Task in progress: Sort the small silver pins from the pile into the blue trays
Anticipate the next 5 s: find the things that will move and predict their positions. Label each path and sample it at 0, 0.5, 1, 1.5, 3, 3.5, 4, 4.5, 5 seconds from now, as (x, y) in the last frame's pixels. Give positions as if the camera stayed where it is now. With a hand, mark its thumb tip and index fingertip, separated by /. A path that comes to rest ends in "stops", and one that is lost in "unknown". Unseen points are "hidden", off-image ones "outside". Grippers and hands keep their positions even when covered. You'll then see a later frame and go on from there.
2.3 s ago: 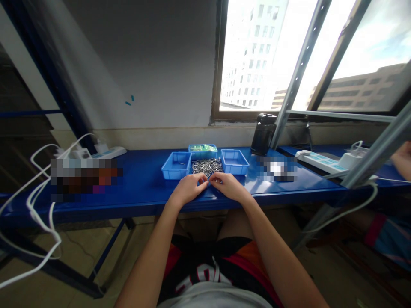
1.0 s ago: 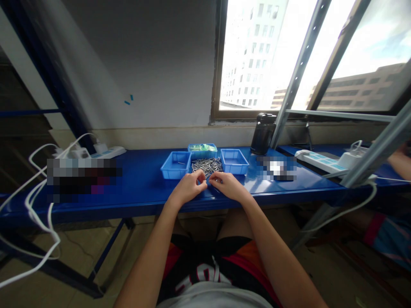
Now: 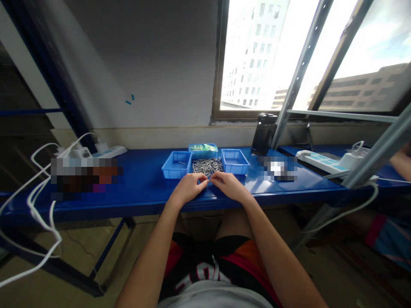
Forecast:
small silver pin: (209, 179) (209, 179) (210, 179) (210, 179) (228, 159) (232, 158) (191, 156) hidden hidden
left hand: (208, 182)/(209, 184) (207, 181)/(208, 183) (207, 182)/(208, 184) (207, 183)/(207, 184) (205, 180)/(204, 180) (204, 179)/(203, 181) (201, 176)/(199, 180) (184, 174)/(184, 168) (204, 179)/(205, 180)
right hand: (212, 180)/(210, 183) (213, 181)/(211, 183) (213, 181)/(211, 183) (213, 181)/(211, 183) (231, 160)/(228, 162) (234, 159)/(232, 160) (195, 158)/(193, 160) (202, 173)/(200, 170) (209, 177)/(206, 178)

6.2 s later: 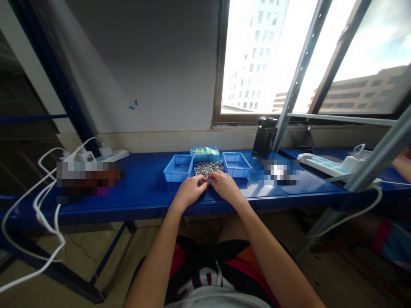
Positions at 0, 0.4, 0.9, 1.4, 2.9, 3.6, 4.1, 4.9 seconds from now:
left hand: (208, 184)/(208, 185) (208, 185)/(210, 176) (205, 185)/(209, 180) (206, 185)/(208, 184) stops

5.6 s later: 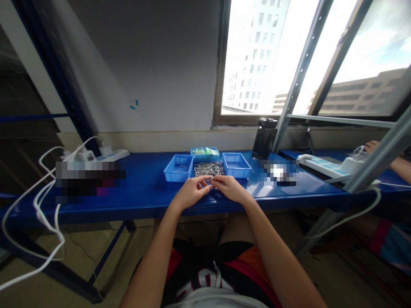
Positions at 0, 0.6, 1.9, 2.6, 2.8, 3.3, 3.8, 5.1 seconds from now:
left hand: (211, 187)/(214, 178) (213, 188)/(215, 179) (209, 185)/(206, 186) stops

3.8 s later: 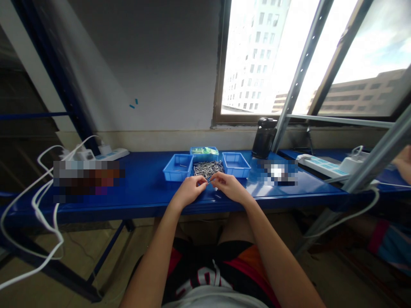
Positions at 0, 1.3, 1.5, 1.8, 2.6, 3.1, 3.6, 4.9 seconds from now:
right hand: (214, 183)/(211, 182) (213, 181)/(211, 182) (213, 181)/(211, 182) (213, 181)/(211, 183) (210, 186)/(209, 189) (211, 186)/(210, 191) (211, 186)/(210, 189) (212, 182)/(212, 184)

